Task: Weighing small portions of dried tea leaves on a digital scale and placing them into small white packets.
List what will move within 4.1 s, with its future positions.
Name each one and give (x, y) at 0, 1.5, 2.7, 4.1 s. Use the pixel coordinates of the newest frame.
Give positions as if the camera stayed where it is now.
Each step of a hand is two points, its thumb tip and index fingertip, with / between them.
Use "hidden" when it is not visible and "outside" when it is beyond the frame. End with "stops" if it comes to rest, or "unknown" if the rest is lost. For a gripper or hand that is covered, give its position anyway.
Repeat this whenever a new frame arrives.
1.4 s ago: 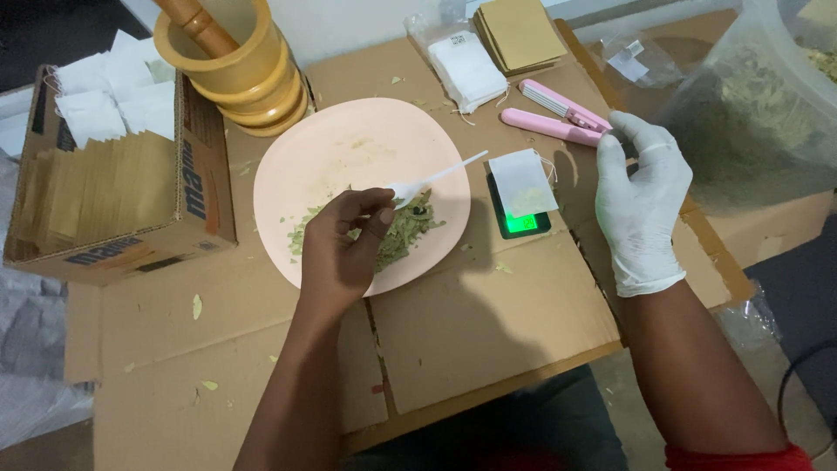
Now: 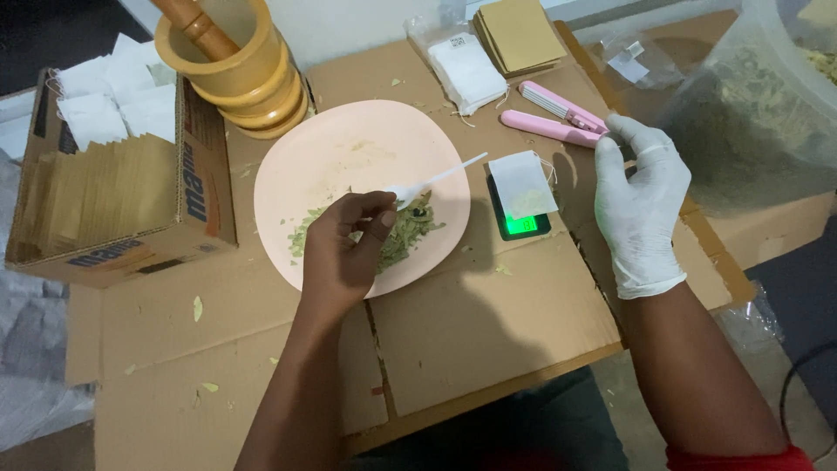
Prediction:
white tea bag: (522, 183) (522, 183) (522, 188) (352, 177)
left hand: (388, 215)/(392, 202) (390, 216)/(394, 203) (385, 215)/(388, 200) (354, 202)/(336, 170)
right hand: (609, 140)/(608, 119) (607, 141)/(605, 121) (525, 149)/(524, 130) (378, 152)/(373, 127)

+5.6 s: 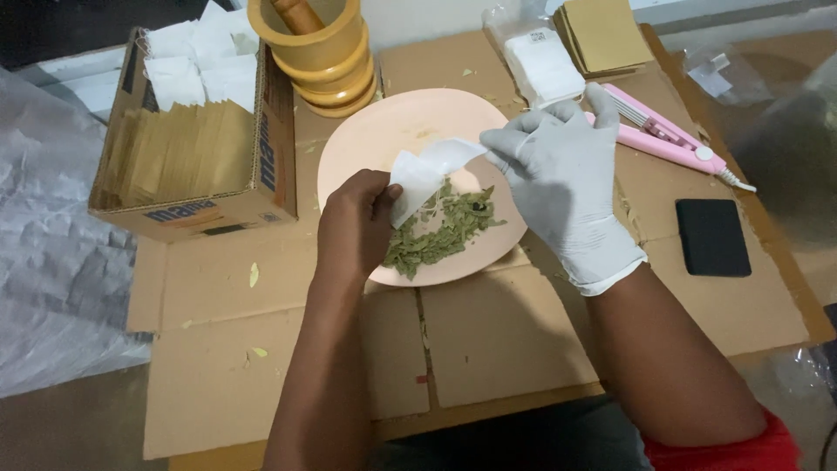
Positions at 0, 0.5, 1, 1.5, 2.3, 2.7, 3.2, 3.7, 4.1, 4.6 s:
white tea bag: (413, 183) (426, 188) (428, 174) (432, 175) (423, 181) (419, 184) (412, 187) (405, 176) (406, 184) (405, 183)
white plastic spoon: (476, 150) (458, 166) (474, 163) (470, 167) (461, 175) (456, 178) (450, 181) stops
left hand: (390, 188)/(378, 210) (400, 190)/(398, 209) (402, 197)/(382, 146) (406, 189)/(405, 164) (390, 180)/(389, 157) (389, 174)/(386, 155) (390, 175)/(386, 156) (373, 165)/(373, 149) (382, 170)/(382, 154) (375, 166)/(372, 149)
right hand: (502, 143)/(488, 156) (485, 159)/(472, 175) (487, 162)/(489, 170) (479, 166)/(468, 165) (471, 179)/(457, 167) (463, 190)/(452, 175) (453, 194)/(446, 178) (458, 179)/(449, 163) (450, 186)/(447, 171) (447, 190)/(448, 175)

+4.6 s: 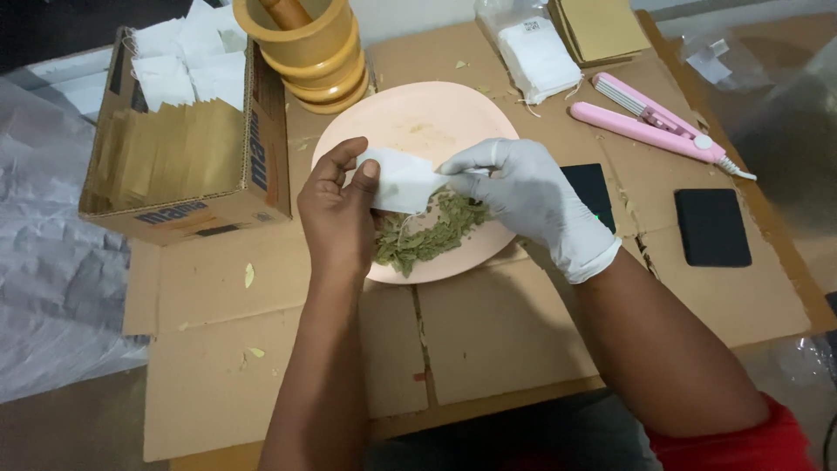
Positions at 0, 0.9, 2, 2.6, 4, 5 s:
white tea bag: (398, 181) (399, 184) (396, 157) (440, 160) (580, 177) (582, 178)
white plastic spoon: (439, 177) (440, 177) (457, 200) stops
left hand: (367, 164)/(364, 147) (375, 165)/(378, 152) (364, 170)/(355, 153) (425, 184)/(431, 184) (435, 186)/(436, 170) (432, 187)/(434, 169)
right hand: (441, 186)/(441, 171) (442, 186)/(442, 172) (431, 182)/(430, 159) (460, 147)/(453, 143) (610, 166)/(611, 147) (635, 139)/(638, 120)

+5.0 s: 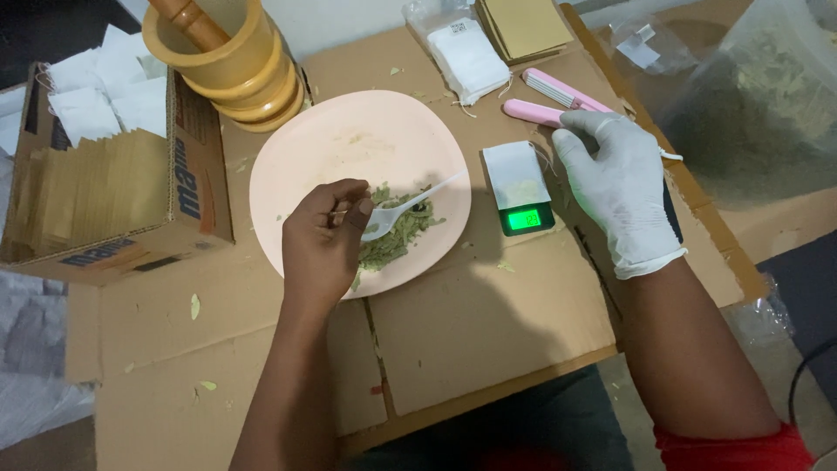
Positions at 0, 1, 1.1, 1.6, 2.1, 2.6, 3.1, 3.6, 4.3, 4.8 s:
white tea bag: (515, 175) (515, 175) (515, 175) (515, 175) (515, 175) (515, 175) (515, 175) (515, 175) (514, 179) (482, 160)
right hand: (560, 133)/(562, 114) (561, 134)/(561, 117) (561, 133)/(559, 118) (560, 135)/(559, 119) (563, 134)/(560, 118) (562, 134)/(558, 121) (559, 134)/(557, 120) (545, 141)/(544, 122) (521, 148)/(522, 122) (498, 136)/(494, 107)

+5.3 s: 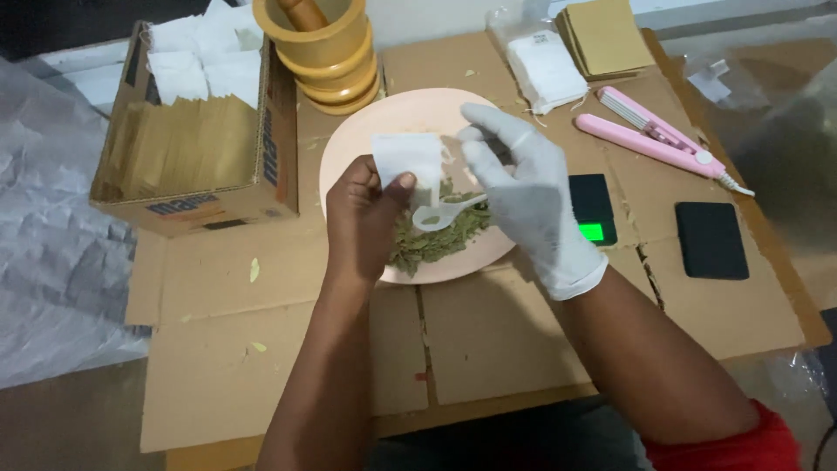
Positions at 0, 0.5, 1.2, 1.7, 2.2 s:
white tea bag: (407, 165) (383, 156) (408, 176) (424, 183) (425, 169)
white plastic spoon: (462, 205) (462, 202) (489, 124) (472, 162) (470, 164)
left hand: (408, 176)/(403, 167) (366, 169)/(372, 172) (381, 187)/(366, 205) (397, 190)/(411, 191) (400, 186)/(392, 146)
right hand: (462, 146)/(463, 115) (476, 206)/(477, 198) (509, 129)/(502, 121) (513, 150)/(479, 162) (484, 162)/(481, 160)

